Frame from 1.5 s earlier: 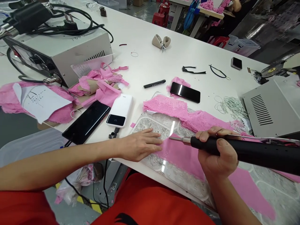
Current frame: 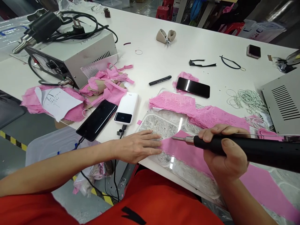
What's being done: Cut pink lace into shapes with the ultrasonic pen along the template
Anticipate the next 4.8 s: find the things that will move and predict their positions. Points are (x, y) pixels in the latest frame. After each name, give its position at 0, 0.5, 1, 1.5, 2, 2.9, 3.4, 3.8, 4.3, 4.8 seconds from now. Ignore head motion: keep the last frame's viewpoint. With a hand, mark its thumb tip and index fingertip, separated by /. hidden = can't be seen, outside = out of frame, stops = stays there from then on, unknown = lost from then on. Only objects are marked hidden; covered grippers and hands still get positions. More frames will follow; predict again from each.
black ultrasonic cutting pen: (250, 149) (234, 155) (232, 155) outside outside outside outside outside outside outside
left hand: (149, 154)/(160, 154) (149, 157)/(158, 156) (151, 158)/(159, 156) (152, 155)/(162, 152) (167, 152)/(175, 145) (165, 149)/(175, 145) (165, 148)/(177, 144) stops
right hand: (222, 138)/(225, 136) (206, 144)/(210, 140) (201, 143)/(205, 141) (272, 139)/(281, 125) (261, 137)/(264, 136) (284, 147)/(288, 146) (282, 144)/(287, 145) outside outside outside

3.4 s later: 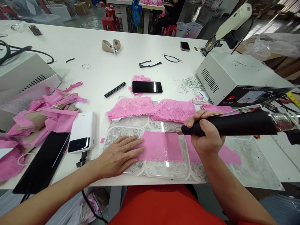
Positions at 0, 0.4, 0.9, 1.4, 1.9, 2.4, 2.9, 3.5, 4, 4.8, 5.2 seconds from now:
black ultrasonic cutting pen: (232, 125) (254, 130) (255, 130) (262, 142) (261, 142) (269, 150) (276, 158) (278, 138) (276, 136) outside outside
left hand: (135, 158)/(145, 149) (136, 158)/(146, 149) (136, 157)/(145, 148) (135, 157)/(146, 148) (135, 156)/(146, 148) (136, 156)/(145, 148) (135, 156)/(147, 148) (178, 174)/(184, 163) (194, 176)/(197, 162) (187, 150)/(190, 141) (186, 149)/(189, 140)
right hand: (202, 121)/(205, 120) (221, 123)/(224, 122) (223, 125)/(226, 123) (229, 136)/(231, 131) (228, 135)/(229, 133) (236, 143)/(236, 139) (237, 150)/(236, 146) (241, 129)/(244, 126) (238, 128)/(242, 126) outside (293, 138)/(298, 135)

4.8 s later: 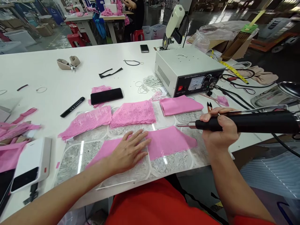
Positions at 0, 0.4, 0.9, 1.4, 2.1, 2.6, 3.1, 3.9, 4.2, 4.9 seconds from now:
black ultrasonic cutting pen: (246, 122) (240, 121) (253, 122) (295, 146) (290, 145) (277, 139) (273, 138) (266, 137) (258, 132) (249, 130)
right hand: (218, 118)/(221, 115) (212, 117)/(215, 114) (221, 117)/(223, 115) (258, 137)/(258, 132) (250, 137)/(254, 133) (240, 131)/(242, 128) (239, 132)/(243, 128) (236, 130)/(239, 126) (226, 126)/(229, 123) (224, 127)/(227, 123)

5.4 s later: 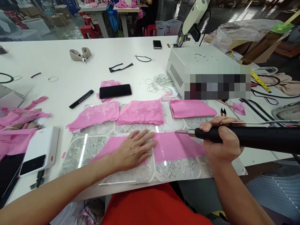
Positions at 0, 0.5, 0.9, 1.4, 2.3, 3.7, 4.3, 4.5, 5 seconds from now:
black ultrasonic cutting pen: (251, 137) (243, 134) (228, 134) (223, 134) (204, 145) (229, 154) (229, 155) stops
layered pink lace and fabric panel: (177, 146) (177, 146) (177, 146) (177, 146) (177, 146) (177, 146) (179, 150) (178, 150) (157, 140)
left hand: (150, 154)/(156, 143) (151, 154)/(156, 144) (152, 155)/(157, 144) (150, 153)/(155, 144) (141, 141)/(154, 140) (144, 139)/(154, 135) (196, 147)/(196, 150) (203, 152)/(206, 153) (157, 134)/(151, 134)
right hand: (219, 129)/(224, 126) (215, 128)/(219, 126) (200, 127)/(205, 124) (199, 128)/(203, 126) (184, 138)/(187, 133) (216, 147)/(220, 138) unknown

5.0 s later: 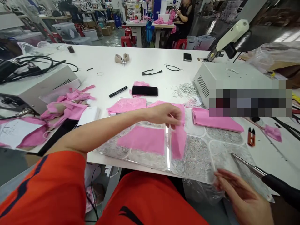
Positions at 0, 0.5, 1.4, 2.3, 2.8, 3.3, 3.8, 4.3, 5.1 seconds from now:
layered pink lace and fabric panel: (143, 139) (143, 139) (151, 142) (140, 91) hidden hidden hidden hidden hidden
layered pink lace and fabric panel: (178, 134) (155, 139) (148, 140) (135, 89) hidden hidden hidden hidden hidden
thin pink lace piece: hidden hidden hidden hidden hidden hidden (161, 113) (143, 142) (146, 141)
left hand: (182, 126)/(176, 126) (131, 136)/(135, 138) (120, 142)/(123, 146) (113, 93)/(115, 95) (121, 110)/(123, 113) (153, 114)/(151, 117) (150, 113)/(152, 116) (125, 139)/(125, 143) (134, 114)/(134, 116)
right hand: (219, 176)/(218, 172) (167, 152)/(166, 151) (161, 152)/(157, 152) (148, 90)/(150, 92) (157, 110)/(156, 110) (167, 117)/(166, 119) (173, 115)/(170, 116) (157, 146)/(152, 147) (154, 115)/(153, 117)

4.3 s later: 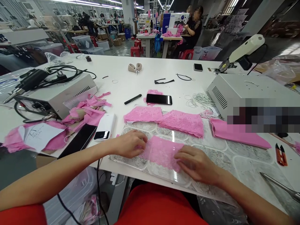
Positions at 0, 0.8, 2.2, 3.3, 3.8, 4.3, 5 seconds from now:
thin pink lace piece: hidden hidden hidden (231, 121) (228, 165) (223, 164) (223, 164)
left hand: (142, 148)/(143, 151) (149, 121)/(149, 123) (163, 120)/(164, 122) (201, 125)/(198, 126) (202, 164)/(200, 166) (218, 132)/(218, 134) (224, 129)/(220, 125)
right hand: (178, 157)/(173, 158) (170, 123)/(169, 126) (167, 122)/(168, 125) (254, 120)/(254, 124) (264, 186)/(267, 193) (254, 155)/(250, 153) (244, 137)/(238, 135)

